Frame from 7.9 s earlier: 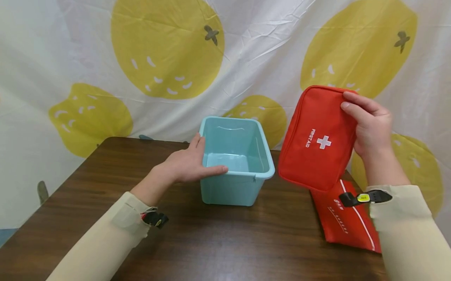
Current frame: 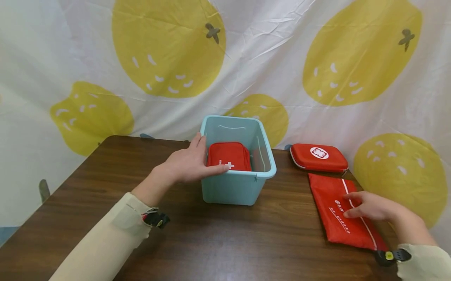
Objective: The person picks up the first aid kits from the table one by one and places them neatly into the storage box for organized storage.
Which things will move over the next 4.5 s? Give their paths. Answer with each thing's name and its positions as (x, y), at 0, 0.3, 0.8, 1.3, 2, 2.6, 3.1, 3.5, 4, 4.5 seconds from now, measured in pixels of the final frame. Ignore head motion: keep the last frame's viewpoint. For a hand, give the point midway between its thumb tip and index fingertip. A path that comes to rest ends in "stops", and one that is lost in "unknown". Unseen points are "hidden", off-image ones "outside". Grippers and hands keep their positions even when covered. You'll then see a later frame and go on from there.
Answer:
flat red pouch with white stripe: (343, 210) (341, 209) (325, 205) (309, 202) (300, 200) (296, 201) (296, 201) (296, 201) (297, 198) (299, 195)

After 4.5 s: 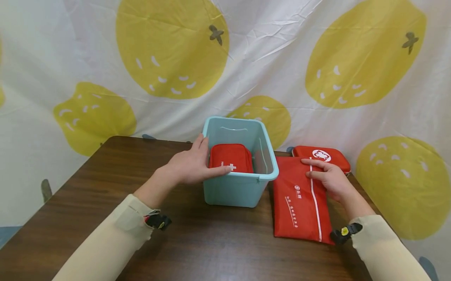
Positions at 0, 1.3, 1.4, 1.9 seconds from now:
flat red pouch with white stripe: (302, 197) (309, 172) (310, 169) (317, 161)
right hand: (301, 163) (320, 142) (321, 140) (330, 132)

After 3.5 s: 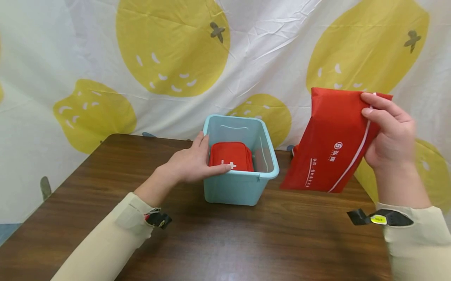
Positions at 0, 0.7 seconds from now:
flat red pouch with white stripe: (335, 141) (302, 114)
right hand: (359, 98) (328, 73)

